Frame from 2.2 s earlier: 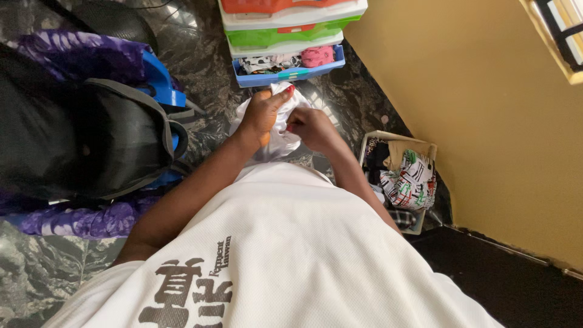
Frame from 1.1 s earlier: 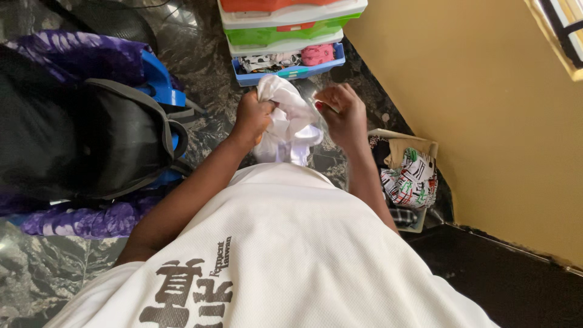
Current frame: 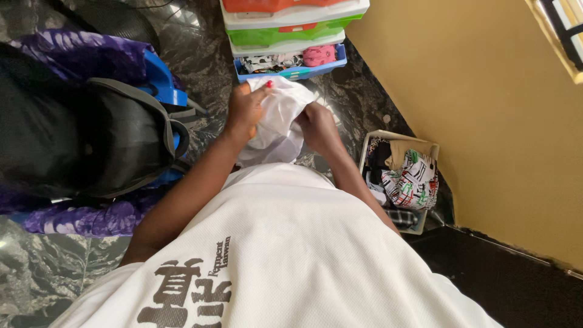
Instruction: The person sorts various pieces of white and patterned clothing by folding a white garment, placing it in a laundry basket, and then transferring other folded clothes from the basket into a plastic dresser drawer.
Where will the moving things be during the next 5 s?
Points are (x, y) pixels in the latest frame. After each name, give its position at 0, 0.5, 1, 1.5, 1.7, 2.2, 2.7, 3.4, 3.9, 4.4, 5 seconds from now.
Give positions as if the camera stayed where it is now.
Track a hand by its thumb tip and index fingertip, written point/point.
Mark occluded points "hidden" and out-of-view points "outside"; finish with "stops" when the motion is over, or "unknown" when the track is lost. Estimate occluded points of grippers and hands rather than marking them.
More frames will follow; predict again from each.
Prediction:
white satin ruffled garment: (276, 117) (293, 107) (299, 104) (293, 113) (296, 114) (308, 117) (289, 110) (298, 119) (299, 108) (314, 110) (319, 117)
left hand: (269, 88)/(272, 84) (266, 94)/(265, 101) (301, 97)/(302, 93) (276, 103)/(290, 96) (277, 106)/(292, 104) (292, 109)/(304, 109) (270, 95)/(283, 84) (289, 117)/(303, 113) (279, 101)/(288, 88) (282, 115)/(291, 98) (288, 118)/(298, 113)
right hand: (294, 117)/(295, 111) (347, 89)/(346, 92) (301, 117)/(302, 116) (309, 109)/(323, 89) (321, 106)/(328, 112) (352, 100)/(328, 87) (311, 119)/(317, 96) (319, 99)/(309, 90) (325, 102)/(316, 107) (365, 98)/(358, 91) (408, 86)/(397, 97)

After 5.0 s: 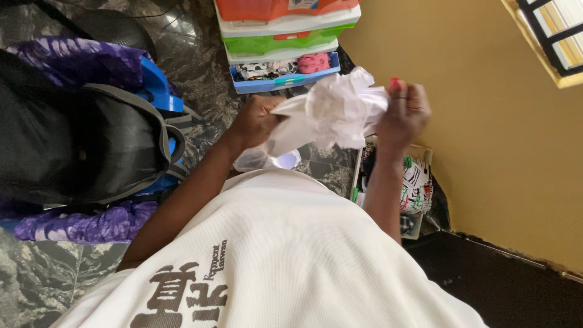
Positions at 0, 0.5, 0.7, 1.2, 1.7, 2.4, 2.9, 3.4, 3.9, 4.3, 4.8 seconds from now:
white satin ruffled garment: (314, 117) (309, 106) (311, 111) (311, 100) (292, 107) (277, 100) (271, 100) (271, 98) (283, 112) (294, 102) (290, 99)
left hand: (285, 119)/(294, 114) (268, 84)/(298, 77) (276, 81)/(306, 79) (259, 73)/(290, 73) (257, 79)/(288, 73) (221, 73)/(247, 60) (207, 72)/(235, 59) (205, 70)/(234, 56) (242, 74)/(274, 68) (242, 71)/(272, 65) (241, 70)/(266, 62)
right hand: (400, 82)/(390, 93) (356, 111)/(357, 95) (338, 117)/(340, 98) (406, 92)/(407, 77) (315, 121)/(309, 105) (365, 123)/(358, 120) (354, 134)/(354, 127) (359, 134)/(354, 123) (308, 128)/(301, 97) (346, 107)/(334, 91) (316, 123)/(314, 109)

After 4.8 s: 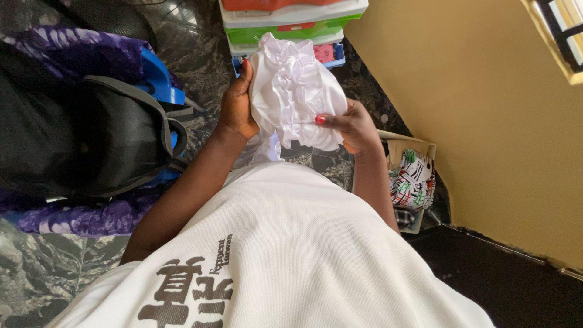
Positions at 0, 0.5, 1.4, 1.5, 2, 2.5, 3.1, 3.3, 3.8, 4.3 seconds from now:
white satin ruffled garment: (293, 95) (300, 88) (354, 81) (398, 91) (324, 141) (304, 119) (307, 121) (302, 128) (293, 97) (282, 109)
left hand: (245, 63)/(270, 56) (246, 64)/(273, 57) (265, 106)/(262, 85) (263, 93)/(274, 102) (279, 94)/(279, 93) (300, 102)/(291, 101) (276, 101)/(274, 81) (310, 119)/(316, 123) (288, 84)/(299, 69) (278, 75)/(285, 73)
right hand: (319, 121)/(317, 106) (386, 87)/(392, 82) (371, 88)/(380, 63) (389, 96)/(400, 68) (371, 169)/(386, 141) (332, 114)/(333, 109) (352, 88)/(348, 88) (314, 97)/(314, 94) (292, 137)/(288, 124) (304, 114)/(310, 104)

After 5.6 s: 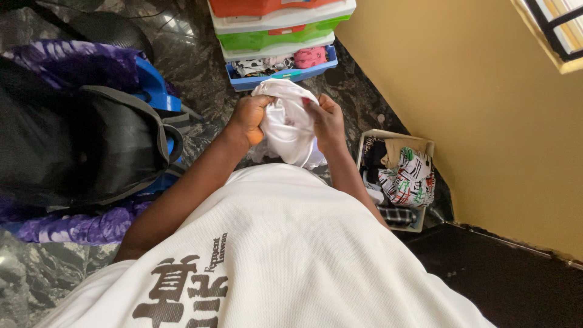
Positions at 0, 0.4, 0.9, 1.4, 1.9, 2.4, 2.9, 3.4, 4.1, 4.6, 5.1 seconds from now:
white satin ruffled garment: (288, 122) (275, 126) (265, 114) (272, 118) (275, 120) (278, 119) (278, 119) (284, 123) (278, 120) (281, 125) (282, 125)
left hand: (277, 96)/(285, 91) (278, 99)/(278, 101) (265, 87)/(272, 80) (266, 90)/(267, 86) (259, 83)/(267, 80) (264, 80)/(277, 80) (274, 87)/(286, 87) (271, 130)/(266, 119) (267, 92)/(278, 88) (277, 105)/(286, 100) (277, 108)/(284, 101)
right hand: (306, 102)/(306, 102) (284, 118)/(281, 114) (288, 110)/(288, 85) (276, 112)/(302, 82) (288, 120)/(294, 115) (306, 102)/(303, 105) (310, 101)/(308, 104) (320, 97)/(319, 96) (289, 128)/(289, 100) (302, 125)/(291, 105) (304, 115)/(302, 102)

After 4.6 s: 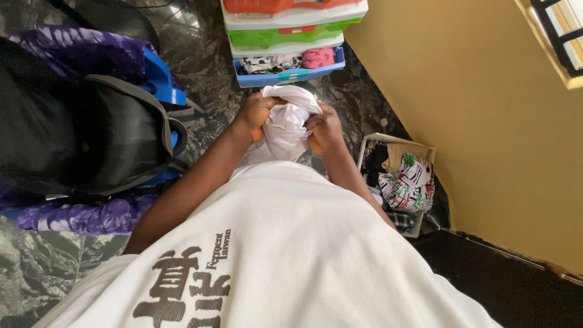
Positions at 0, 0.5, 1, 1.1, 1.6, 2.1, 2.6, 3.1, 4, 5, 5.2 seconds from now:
white satin ruffled garment: (286, 122) (288, 122) (288, 124) (289, 124) (293, 129) (282, 125) (293, 122) (314, 101) (289, 102) (312, 99) (307, 115)
left hand: (284, 101)/(293, 97) (283, 104)/(291, 98) (287, 95)/(291, 95) (290, 96)/(297, 99) (299, 117)/(306, 116) (273, 84)/(299, 96) (280, 89)/(283, 92) (281, 91)/(304, 93) (258, 76)/(282, 72) (231, 65)/(234, 66) (249, 70)/(255, 69)
right hand: (307, 123)/(297, 102) (310, 113)/(309, 99) (310, 109)/(306, 109) (313, 105)/(306, 101) (303, 102)/(298, 104) (295, 129)/(296, 96) (336, 95)/(329, 87) (369, 74)/(353, 62) (337, 92)/(339, 95) (419, 113)/(423, 116) (387, 111)/(389, 98)

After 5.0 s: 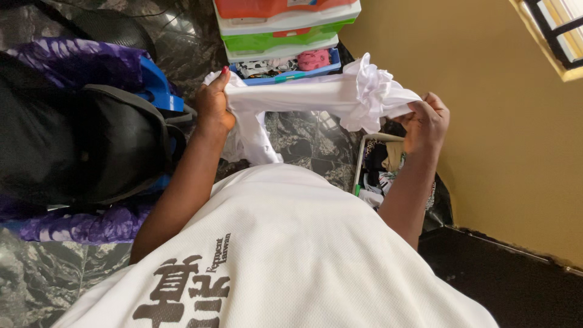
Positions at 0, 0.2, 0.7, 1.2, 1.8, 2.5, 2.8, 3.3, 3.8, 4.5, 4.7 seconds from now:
white satin ruffled garment: (305, 98) (300, 114) (295, 112) (285, 121) (304, 109) (298, 103) (293, 91) (293, 101) (285, 122) (311, 115) (320, 105)
left hand: (223, 71)/(227, 72) (240, 73)/(247, 73) (272, 92)/(284, 96) (262, 90)/(280, 90) (250, 85)/(258, 89) (279, 105)/(289, 104) (259, 88)/(281, 87) (264, 94)/(270, 89) (283, 113)/(283, 100) (246, 80)/(246, 85) (239, 75)/(250, 78)
right hand: (414, 104)/(418, 107) (380, 104)/(382, 92) (371, 79)/(366, 73) (291, 112)/(291, 113) (367, 92)/(366, 90) (333, 88)/(338, 76) (295, 127)/(309, 124) (329, 112)/(330, 114) (292, 130)/(295, 112) (392, 107)/(413, 79) (420, 105)/(465, 88)

